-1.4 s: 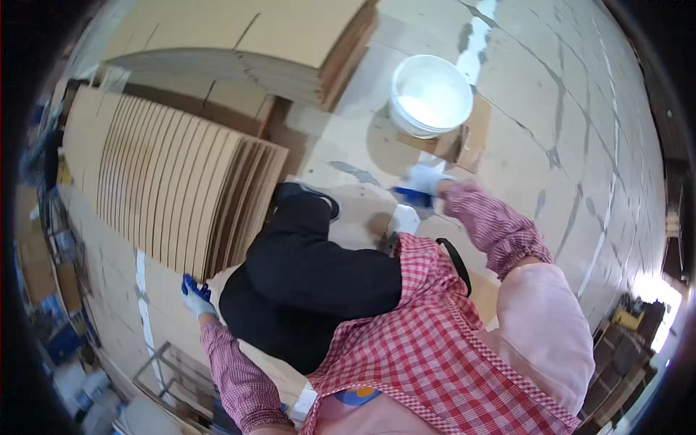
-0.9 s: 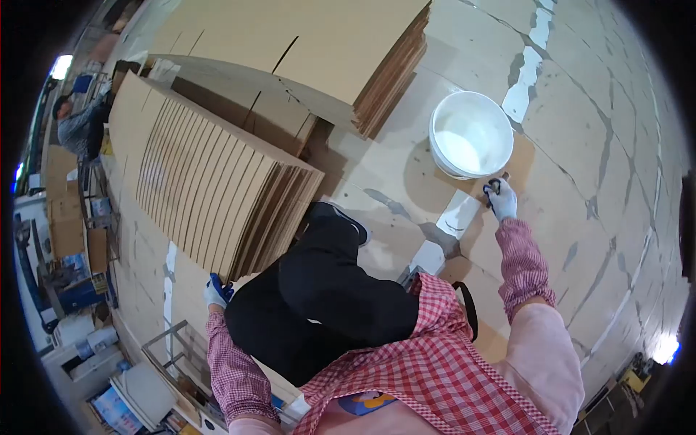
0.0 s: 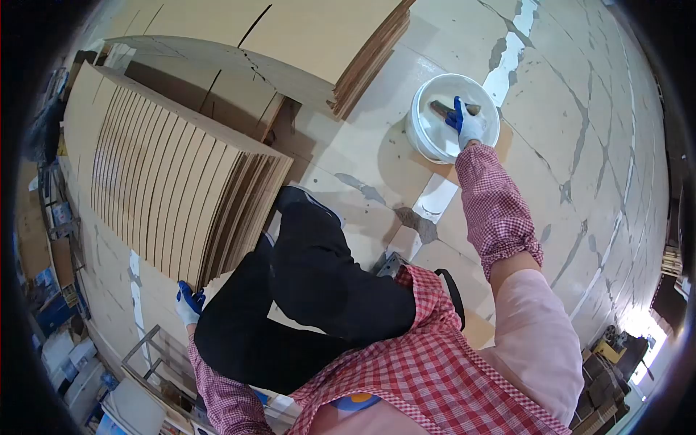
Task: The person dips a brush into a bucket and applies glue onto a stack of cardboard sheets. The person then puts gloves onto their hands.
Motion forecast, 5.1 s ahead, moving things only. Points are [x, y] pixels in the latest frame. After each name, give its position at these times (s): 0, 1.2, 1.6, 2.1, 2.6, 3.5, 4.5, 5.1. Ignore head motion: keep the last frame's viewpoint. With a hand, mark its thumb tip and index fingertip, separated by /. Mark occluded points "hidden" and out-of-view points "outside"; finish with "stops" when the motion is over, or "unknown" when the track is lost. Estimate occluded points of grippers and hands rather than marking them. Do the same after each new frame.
wide wooden-handled glue brush: [449, 111] [225, 93] [184, 203] [194, 213] [174, 209] [148, 210] [215, 258] [232, 263]
left hand: [179, 280]/[187, 282] [144, 281]/[157, 276] [159, 264]/[176, 259] [159, 261]/[168, 254] stops
right hand: [457, 98]/[457, 104] [147, 122]/[137, 120] [158, 223]/[166, 222] [160, 238]/[174, 235] [140, 236]/[151, 232] [125, 239]/[134, 235] [189, 282]/[192, 276] [202, 281]/[205, 279]

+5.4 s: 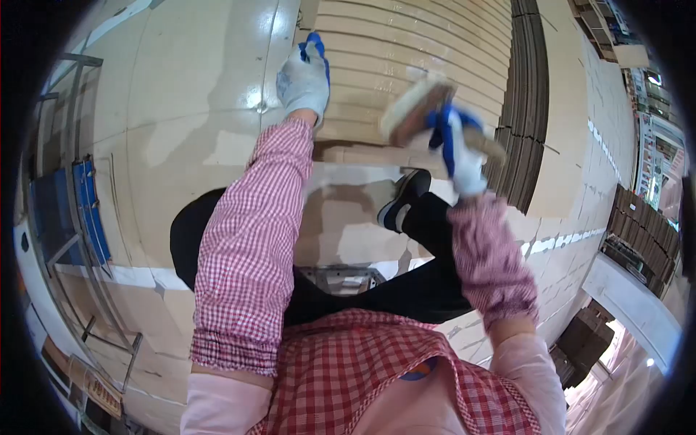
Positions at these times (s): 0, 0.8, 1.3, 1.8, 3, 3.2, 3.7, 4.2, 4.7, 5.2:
wide wooden-handled glue brush: [433, 120] [461, 177] [464, 180] [483, 46] [511, 82] [490, 108] [470, 164] [458, 65] [446, 63] [429, 118]
right hand: [441, 124]/[435, 123] [455, 170]/[454, 169] [456, 180]/[455, 176] [504, 30]/[492, 38] [517, 59]/[512, 74] [497, 91]/[490, 101] [471, 147]/[464, 155] [473, 56]/[462, 60] [457, 50]/[446, 56] [427, 118]/[430, 113]

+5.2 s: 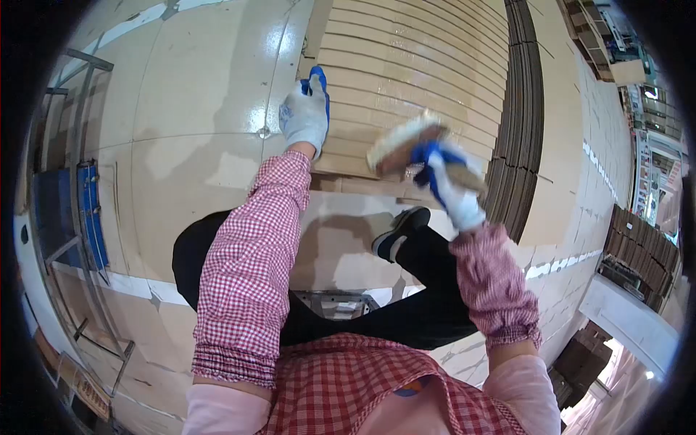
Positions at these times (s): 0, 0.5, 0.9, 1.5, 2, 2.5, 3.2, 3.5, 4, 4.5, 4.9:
wide wooden-handled glue brush: [422, 152] [421, 205] [464, 179] [478, 126] [458, 194] [455, 220] [557, 348] [487, 350] [442, 309] [455, 321] [456, 323]
left hand: [317, 72]/[313, 86] [320, 71]/[314, 92] [318, 77]/[314, 93] [318, 81]/[313, 92] [317, 71]/[314, 90] [315, 68]/[305, 85] [291, 40]/[289, 48] [267, 69]/[262, 67] [265, 100]/[268, 99] [290, 124]/[288, 117] [442, 240]/[444, 217]
right hand: [421, 153]/[423, 147] [416, 199]/[420, 190] [459, 157]/[454, 163] [482, 106]/[470, 117] [459, 178]/[450, 187] [458, 196]/[448, 207] [552, 355]/[558, 343] [494, 349]/[492, 343] [446, 301]/[448, 300] [473, 314]/[475, 310] [532, 304]/[523, 279]

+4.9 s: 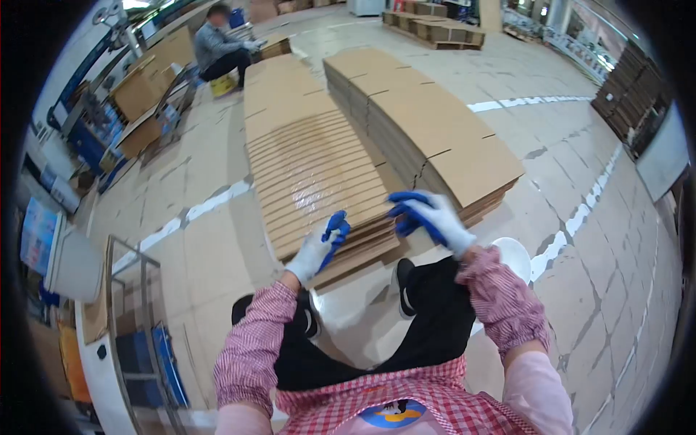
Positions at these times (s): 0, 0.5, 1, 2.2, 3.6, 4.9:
blue and white work glove: [426, 216] [385, 192] [383, 207] hidden hidden [395, 247]
left hand: [342, 228]/[345, 221] [345, 193]/[362, 188] [347, 180]/[366, 177] unknown
right hand: [408, 201]/[394, 199] [371, 174]/[351, 163] [379, 176]/[361, 175] unknown

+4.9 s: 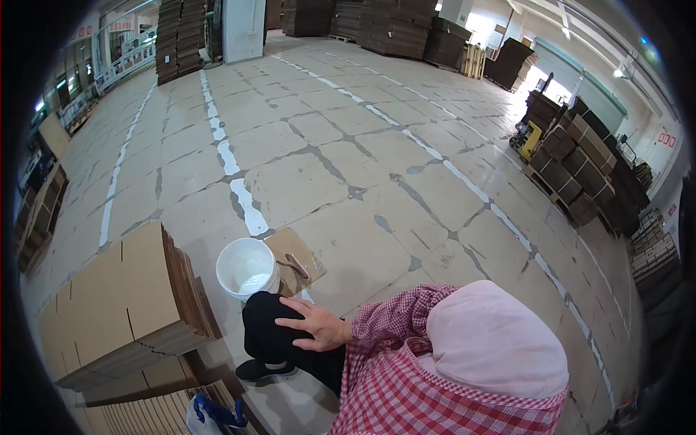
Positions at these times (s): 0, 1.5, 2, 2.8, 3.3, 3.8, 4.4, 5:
blue and white work glove: [221, 413] [244, 421] stops
left hand: [199, 402]/[199, 397] [229, 410]/[226, 405] [232, 409]/[228, 404] stops

